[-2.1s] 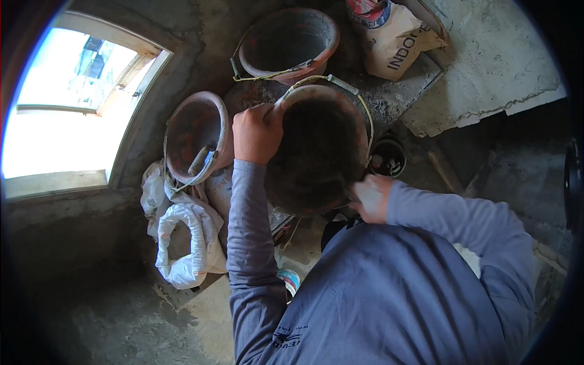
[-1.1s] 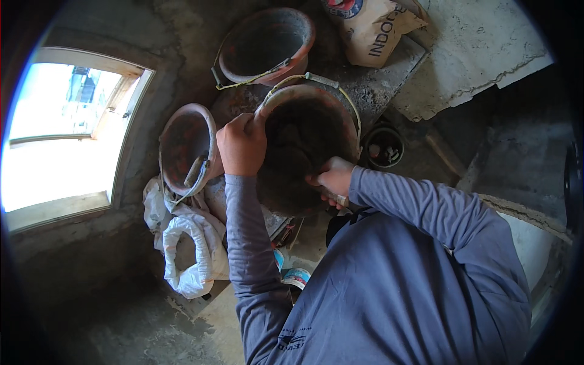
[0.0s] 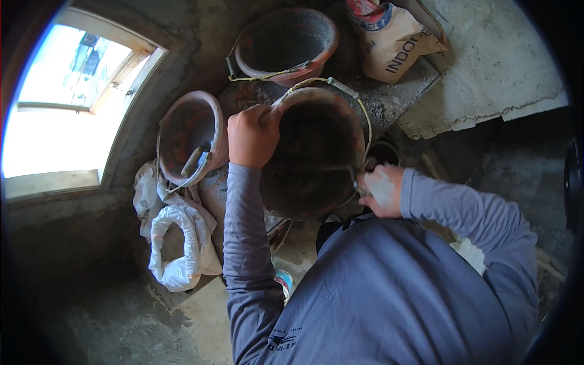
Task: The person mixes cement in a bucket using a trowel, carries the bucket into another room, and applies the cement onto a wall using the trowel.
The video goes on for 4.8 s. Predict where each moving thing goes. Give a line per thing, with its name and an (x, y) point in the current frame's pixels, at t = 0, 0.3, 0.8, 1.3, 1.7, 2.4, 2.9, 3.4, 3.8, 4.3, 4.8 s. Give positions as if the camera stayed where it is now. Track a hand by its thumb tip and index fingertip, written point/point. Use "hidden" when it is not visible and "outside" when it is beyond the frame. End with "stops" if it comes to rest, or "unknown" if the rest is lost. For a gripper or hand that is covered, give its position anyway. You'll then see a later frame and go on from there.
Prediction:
reddish plastic bucket with yellow handle: (312, 153) (311, 151) (311, 152) (316, 151) (300, 159) (293, 160) (287, 156) (291, 160) (290, 162) (279, 161) (296, 165)
pointed steel trowel with wooden handle: (345, 170) (321, 159) (327, 148) (338, 170) (335, 150) (321, 165) (321, 165) (321, 165) (321, 165) (321, 165) (326, 156)
left hand: (281, 107)/(271, 114) (280, 103)/(270, 110) (285, 104)/(274, 111) (288, 104)/(276, 114) (256, 125)/(249, 136) (245, 138)/(243, 152) (236, 141)/(236, 152) (245, 137)/(246, 150) (239, 137)/(240, 148) (235, 141)/(240, 151) (246, 145)/(246, 158)
right hand: (367, 203)/(369, 189) (323, 176)/(336, 174) (340, 170)/(345, 160) (353, 192)/(357, 178) (357, 181)/(365, 169) (357, 65)/(349, 53) (279, 37)/(287, 39) (287, 65)/(294, 59) (246, 88)/(259, 89) (292, 174)/(274, 184) (349, 181)/(350, 161)

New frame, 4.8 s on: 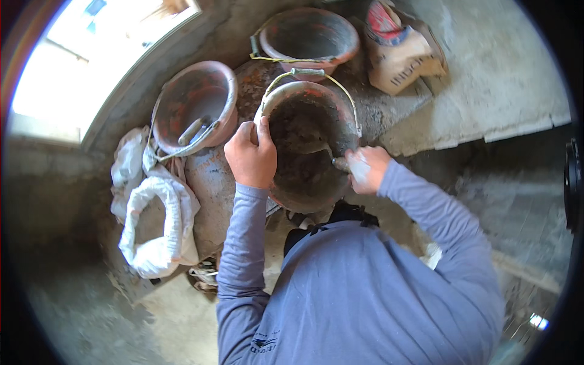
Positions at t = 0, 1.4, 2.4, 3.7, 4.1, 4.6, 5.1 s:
reddish plastic bucket with yellow handle: (308, 148) (322, 147) (308, 149) (302, 155) (315, 148) (324, 151) (334, 153)
pointed steel trowel with wooden handle: (327, 151) (330, 162) (321, 136) (325, 136) (329, 152) (339, 191) (352, 124)
left hand: (263, 119)/(258, 134) (290, 131)/(284, 147) (263, 147)/(260, 155) (261, 155)/(259, 164) (273, 134)/(269, 144) (289, 118)/(282, 125) (298, 130)/(293, 139)
right hand: (348, 174)/(351, 156) (333, 181)/(340, 181) (341, 148)/(347, 149) (341, 151)/(350, 151) (333, 176)/(342, 176) (354, 212)/(359, 206) (372, 155)/(375, 143)

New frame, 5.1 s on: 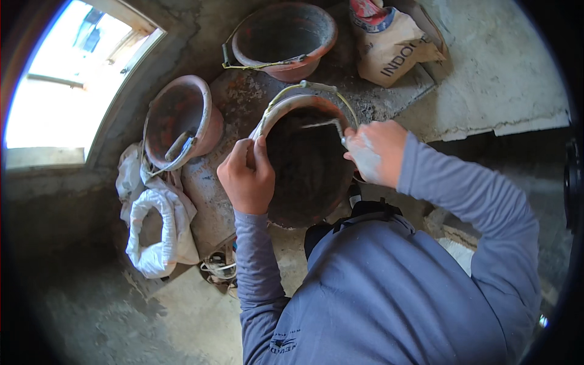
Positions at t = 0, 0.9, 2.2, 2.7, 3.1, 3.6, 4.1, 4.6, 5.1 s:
reddish plastic bucket with yellow handle: (303, 162) (293, 187) (286, 170) (276, 170) (268, 170) (270, 169) (264, 156) (265, 149) (266, 154)
pointed steel trowel with wooden handle: (334, 123) (313, 208) (324, 154) (329, 173) (316, 185) (321, 189) (391, 227) (301, 198) (381, 234)
left hand: (263, 141)/(259, 149) (257, 204)/(255, 203) (236, 158)/(236, 162) (228, 166)/(232, 170) (216, 182)/(223, 183) (213, 180)/(224, 180) (205, 172)/(214, 172) (209, 165)/(218, 165) (209, 170)/(219, 172)
right hand: (353, 158)/(357, 144) (320, 202)/(308, 220) (371, 144)/(348, 165) (344, 186)/(353, 204) (336, 211)/(347, 198) (334, 221)/(346, 204) (389, 244)/(398, 231) (325, 229)/(325, 220) (380, 243)/(384, 242)

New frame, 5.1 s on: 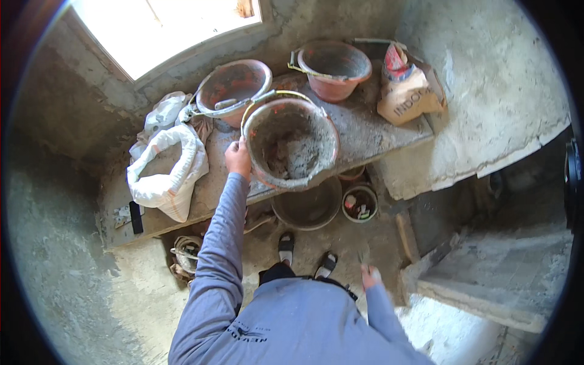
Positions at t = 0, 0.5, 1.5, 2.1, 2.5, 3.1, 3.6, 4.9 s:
reddish plastic bucket with yellow handle: (290, 143) (296, 145) (295, 145) (292, 145) (295, 145) (297, 148) (295, 139) (419, 238)
pointed steel trowel with wooden handle: (363, 257) (366, 183) (327, 157) (290, 161) (317, 150) (326, 157) (329, 142) (425, 248)
left hand: (239, 137)/(245, 145) (248, 139)/(254, 147) (252, 140)/(257, 150) (254, 141)/(259, 151) (255, 141)/(259, 151) (249, 137)/(250, 140) (242, 122)/(244, 135) (417, 217)/(404, 224)
right hand: (361, 264)/(364, 266) (377, 231)/(384, 207) (350, 181)/(350, 163) (311, 174)/(318, 167) (331, 167)/(332, 152) (334, 193)/(341, 177) (346, 174)/(348, 160) (422, 263)/(421, 258)

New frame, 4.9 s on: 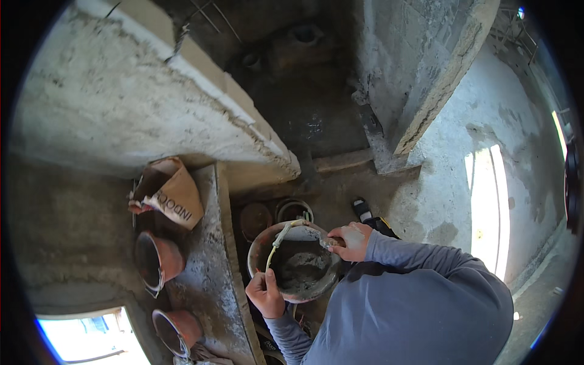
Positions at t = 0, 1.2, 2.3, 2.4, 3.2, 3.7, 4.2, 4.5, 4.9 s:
reddish plastic bucket with yellow handle: (295, 262) (273, 48) (219, 56) (218, 59) (208, 47) (227, 40) (234, 34) (239, 31) (240, 31)
pointed steel trowel with wooden handle: (318, 236) (302, 47) (223, 60) (222, 63) (212, 69) (233, 58) (235, 61) (247, 51) (245, 44)
left hand: (267, 269)/(270, 286) (259, 47)/(260, 55) (204, 62)/(209, 65) (204, 64)/(210, 67) (205, 49)/(213, 46) (227, 42)/(234, 38) (236, 32)/(244, 27) (242, 30)/(248, 24) (244, 28)/(249, 22)
right hand: (332, 250)/(332, 238) (320, 51)/(321, 49) (234, 49)/(226, 50) (233, 50)/(225, 54) (205, 69)/(204, 73) (226, 57)/(231, 60) (228, 60)/(231, 64) (236, 52)/(239, 56) (235, 49)/(240, 52)

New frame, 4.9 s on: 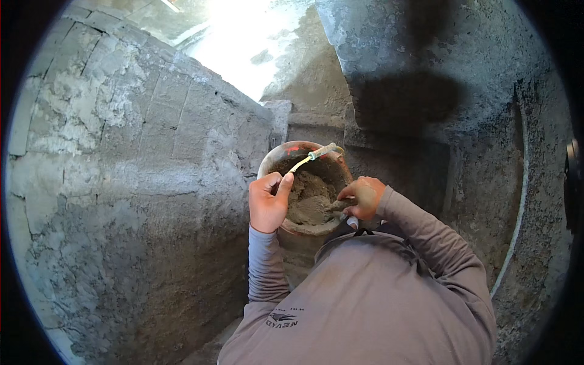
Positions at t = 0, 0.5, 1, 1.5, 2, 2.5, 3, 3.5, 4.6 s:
reddish plastic bucket with yellow handle: (305, 188) (344, 176) (377, 167) (365, 184) (316, 202) (301, 211) (333, 198) (354, 194) (344, 186)
pointed steel trowel with wooden handle: (327, 209) (371, 185) (405, 168) (447, 149) (413, 80) (432, 172) (357, 194) (370, 210) (405, 169)
left hand: (291, 175)/(278, 194) (317, 160)/(302, 181) (355, 143)/(335, 163) (327, 157)/(320, 184) (289, 188)/(286, 206) (280, 202)/(281, 213) (318, 188)/(308, 208) (346, 178)/(332, 196) (318, 165)/(306, 185)
right hand: (349, 213)/(342, 200) (395, 190)/(390, 180) (434, 168)/(426, 157) (484, 125)/(491, 115) (426, 113)/(422, 112) (430, 203)/(439, 193) (377, 197)/(375, 191) (402, 210)/(394, 200) (442, 155)/(438, 147)

